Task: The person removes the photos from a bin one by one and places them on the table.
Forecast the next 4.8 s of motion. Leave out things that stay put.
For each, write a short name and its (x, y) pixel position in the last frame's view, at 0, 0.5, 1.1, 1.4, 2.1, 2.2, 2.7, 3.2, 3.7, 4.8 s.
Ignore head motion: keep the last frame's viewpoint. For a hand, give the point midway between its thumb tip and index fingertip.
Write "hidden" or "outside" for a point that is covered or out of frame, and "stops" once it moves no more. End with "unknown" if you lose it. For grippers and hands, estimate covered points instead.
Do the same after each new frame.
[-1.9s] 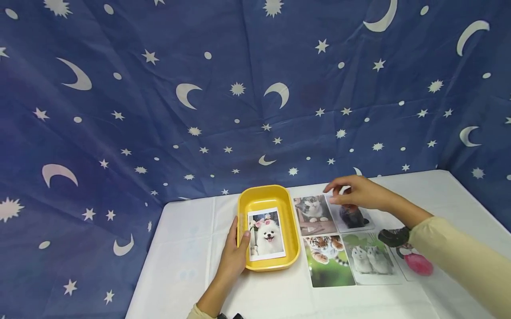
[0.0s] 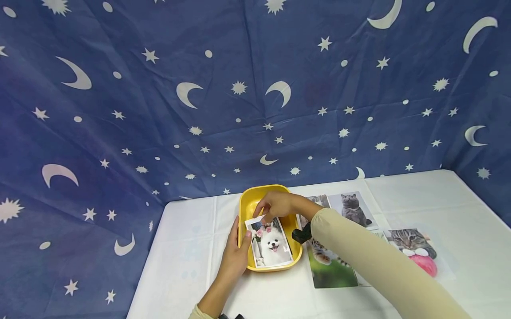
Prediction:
white fluffy dog photo: (269, 241) (269, 236) (333, 204) (373, 197) (398, 200) (398, 200) (396, 200) (394, 204) (394, 205) (394, 208)
right hand: (258, 221) (263, 211) (327, 179) (369, 175) (390, 180) (391, 181) (390, 182) (386, 184) (390, 182) (264, 204)

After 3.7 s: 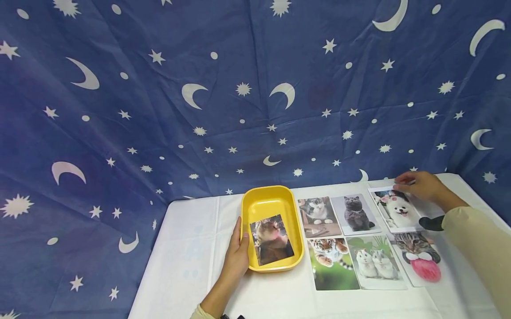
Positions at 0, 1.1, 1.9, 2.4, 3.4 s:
dark brown animal photo: (271, 239) (271, 239) (269, 244) (270, 243) (399, 193)
right hand: (394, 185) (267, 205) (263, 225) (265, 226) (399, 172)

